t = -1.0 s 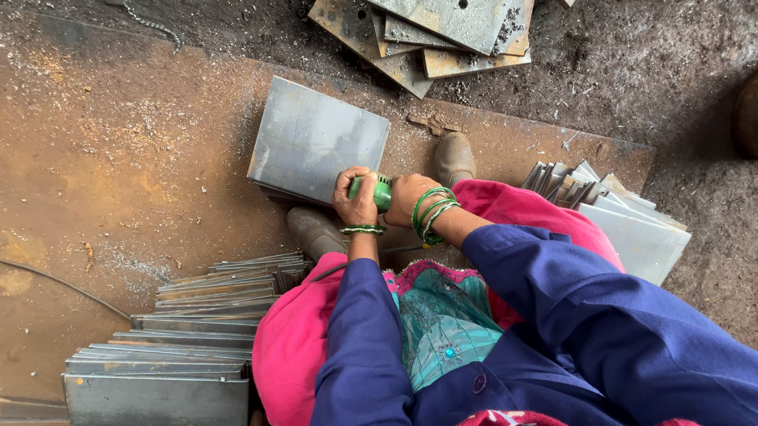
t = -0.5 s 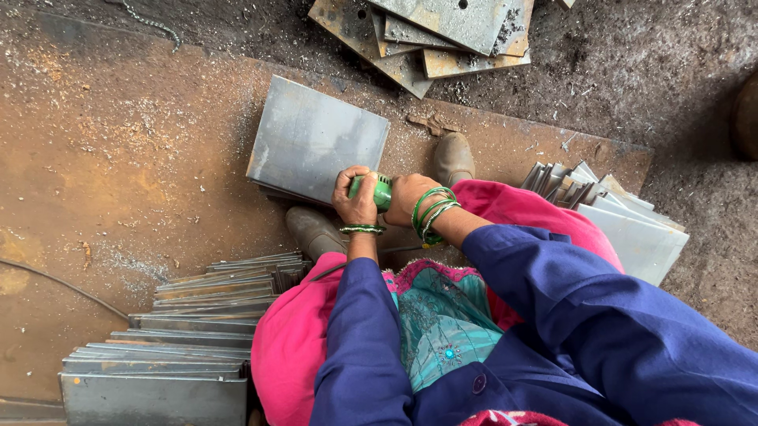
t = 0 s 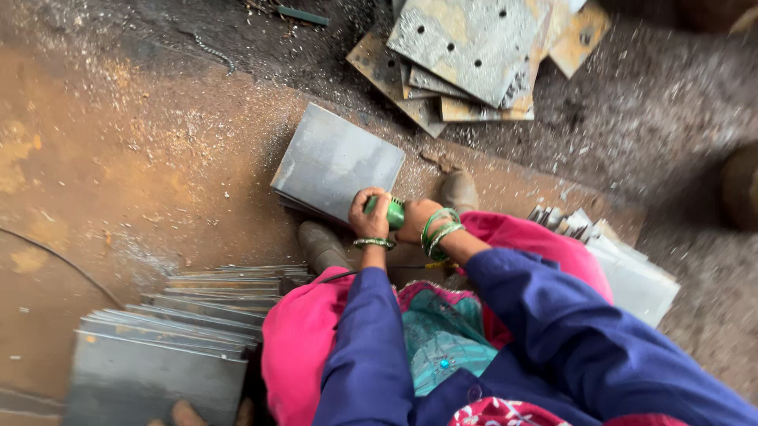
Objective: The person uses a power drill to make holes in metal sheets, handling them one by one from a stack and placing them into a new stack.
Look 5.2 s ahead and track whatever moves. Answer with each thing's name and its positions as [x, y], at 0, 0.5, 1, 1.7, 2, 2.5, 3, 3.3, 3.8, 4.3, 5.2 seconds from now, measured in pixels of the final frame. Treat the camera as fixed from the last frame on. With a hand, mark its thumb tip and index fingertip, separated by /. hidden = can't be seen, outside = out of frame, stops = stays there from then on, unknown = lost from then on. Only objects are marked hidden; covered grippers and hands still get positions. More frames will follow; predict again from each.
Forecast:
green power drill: [388, 212] [431, 187] [431, 183] [432, 176] [431, 177] [430, 178] [424, 179] [417, 179] [409, 186] [398, 188] [391, 191]
left hand: [386, 193]/[381, 192] [463, 166]/[449, 161] [456, 162]/[446, 155] [449, 157]/[439, 146] [448, 156]/[437, 145] [447, 158]/[435, 147] [449, 155]/[439, 150] [440, 157]/[431, 156] [405, 164]/[399, 166] [397, 167]/[390, 168] [390, 173]/[385, 171]
right hand: [398, 235]/[412, 216] [452, 218]/[460, 213] [459, 208]/[465, 203] [473, 195]/[479, 190] [471, 196]/[475, 190] [469, 199]/[474, 192] [452, 201]/[461, 193] [439, 205]/[446, 197] [413, 210]/[426, 184] [407, 210]/[420, 186] [402, 213]/[415, 188]

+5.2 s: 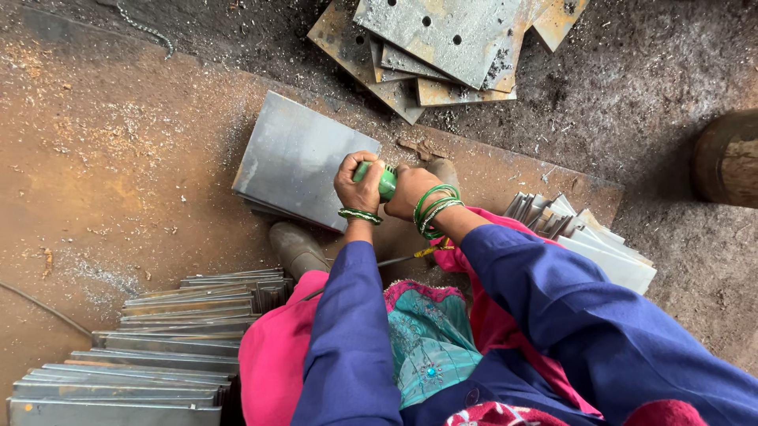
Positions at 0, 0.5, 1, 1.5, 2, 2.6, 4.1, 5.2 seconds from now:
green power drill: [380, 181] [379, 181] [376, 181] [376, 181] [378, 179] [376, 182] [393, 171] [393, 172]
left hand: [378, 162]/[373, 160] [377, 162]/[372, 159] [376, 162]/[370, 159] [376, 161]/[370, 159] [378, 161]/[372, 158] [376, 163]/[371, 161] [391, 155]/[385, 152] [392, 155]/[386, 152]
right hand: [392, 204]/[405, 177] [391, 204]/[404, 181] [391, 204]/[404, 180] [389, 204]/[402, 181] [390, 203]/[403, 180] [388, 206]/[402, 184] [400, 202]/[411, 192] [399, 204]/[410, 192]

